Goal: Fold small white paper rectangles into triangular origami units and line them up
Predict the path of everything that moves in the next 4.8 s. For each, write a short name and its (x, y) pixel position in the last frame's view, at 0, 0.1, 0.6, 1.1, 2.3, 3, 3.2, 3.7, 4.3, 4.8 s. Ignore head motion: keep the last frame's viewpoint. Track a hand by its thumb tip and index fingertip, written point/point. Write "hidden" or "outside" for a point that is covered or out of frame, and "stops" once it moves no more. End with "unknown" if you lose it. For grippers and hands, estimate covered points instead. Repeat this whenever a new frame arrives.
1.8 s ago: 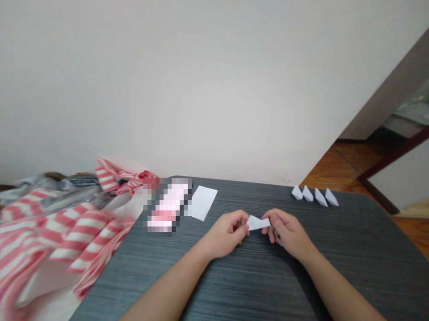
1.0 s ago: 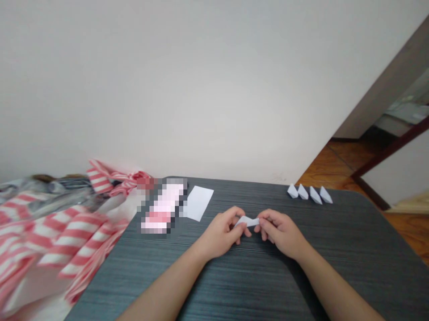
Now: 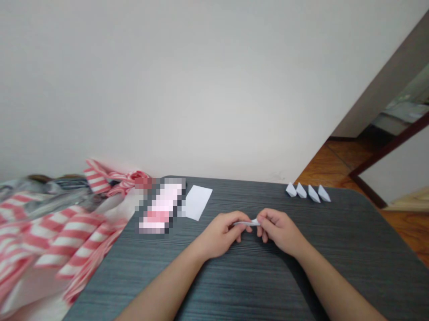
folded white paper: (247, 223) (247, 222) (245, 223) (241, 216) (243, 221) stops
right hand: (256, 218)/(259, 229) (256, 218)/(259, 229) (255, 219)/(258, 230) (256, 224)/(247, 224) (254, 220)/(255, 230) (254, 220)/(254, 229) (254, 221)/(251, 215) (254, 224)/(256, 233) (254, 225)/(254, 232) (252, 226)/(250, 230)

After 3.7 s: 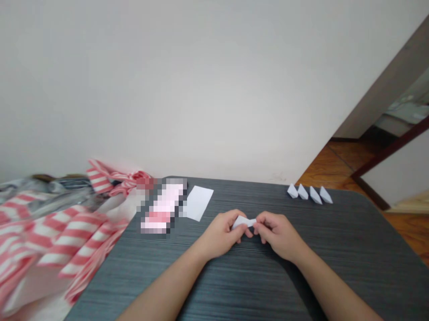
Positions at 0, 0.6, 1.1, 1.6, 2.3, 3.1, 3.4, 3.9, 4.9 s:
left hand: (248, 227)/(250, 227) (248, 225)/(249, 231) (248, 225)/(249, 232) (248, 225)/(248, 231) (248, 225)/(248, 232) (249, 229)/(249, 235) (248, 229)/(249, 235) (248, 229)/(249, 235) (246, 218)/(246, 226)
right hand: (256, 225)/(257, 234) (256, 226)/(255, 233) (254, 227)/(251, 231) (255, 227)/(248, 232) (256, 228)/(249, 238) (253, 231)/(255, 242) (252, 230)/(254, 242) (253, 230)/(254, 239) (257, 225)/(260, 235)

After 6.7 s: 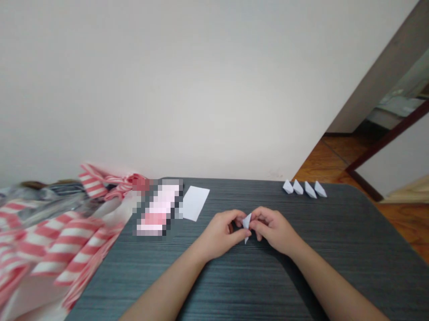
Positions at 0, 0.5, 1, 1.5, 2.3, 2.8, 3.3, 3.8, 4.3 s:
left hand: (250, 234)/(248, 227) (248, 228)/(249, 222) (249, 228)/(247, 221) (248, 228)/(247, 221) (250, 232)/(250, 224) (245, 226)/(248, 216) (242, 222)/(243, 209) (244, 225)/(244, 226) (245, 227)/(247, 228)
right hand: (249, 223)/(250, 225) (250, 223)/(248, 219) (251, 224)/(246, 221) (252, 222)/(243, 217) (252, 226)/(242, 213) (251, 221)/(243, 216) (252, 222)/(244, 223) (249, 226)/(244, 215) (249, 222)/(250, 231)

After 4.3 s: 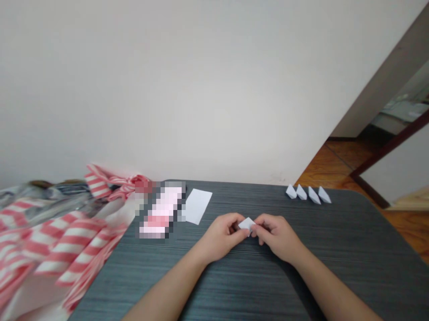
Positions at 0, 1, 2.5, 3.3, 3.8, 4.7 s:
folded white paper: (247, 225) (248, 233) (246, 226) (246, 237) (248, 228) (247, 225)
left hand: (248, 231)/(250, 233) (250, 234)/(245, 243) (247, 231)/(245, 238) (246, 225)/(245, 239) (246, 225)/(246, 240) (247, 231)/(248, 234)
right hand: (252, 227)/(254, 236) (251, 228)/(255, 238) (253, 227)/(259, 239) (251, 233)/(257, 245) (254, 227)/(261, 240) (254, 227)/(260, 240)

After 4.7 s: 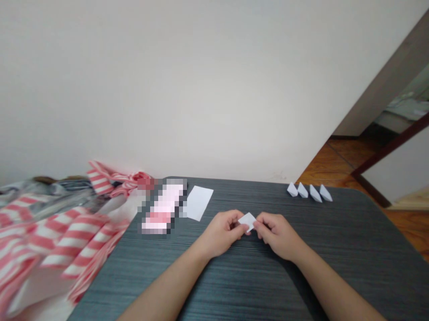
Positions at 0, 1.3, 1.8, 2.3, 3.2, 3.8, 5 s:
right hand: (255, 224)/(260, 237) (252, 229)/(252, 236) (253, 225)/(255, 233) (254, 224)/(255, 230) (252, 226)/(256, 237) stops

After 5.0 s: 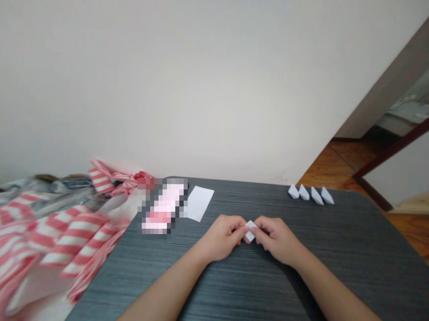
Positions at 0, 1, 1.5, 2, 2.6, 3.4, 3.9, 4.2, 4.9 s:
left hand: (249, 228)/(250, 240) (247, 222)/(245, 235) (247, 221)/(244, 232) (246, 220)/(244, 233) (248, 222)/(246, 234) (247, 223)/(244, 237) (248, 226)/(249, 236) (249, 224)/(249, 236) (249, 225)/(251, 232)
right hand: (251, 229)/(254, 240) (257, 224)/(262, 237) (259, 223)/(262, 236) (259, 223)/(263, 235) (258, 224)/(263, 237) (261, 225)/(253, 223) (260, 222)/(257, 224) (257, 225)/(255, 225) (255, 229)/(258, 231)

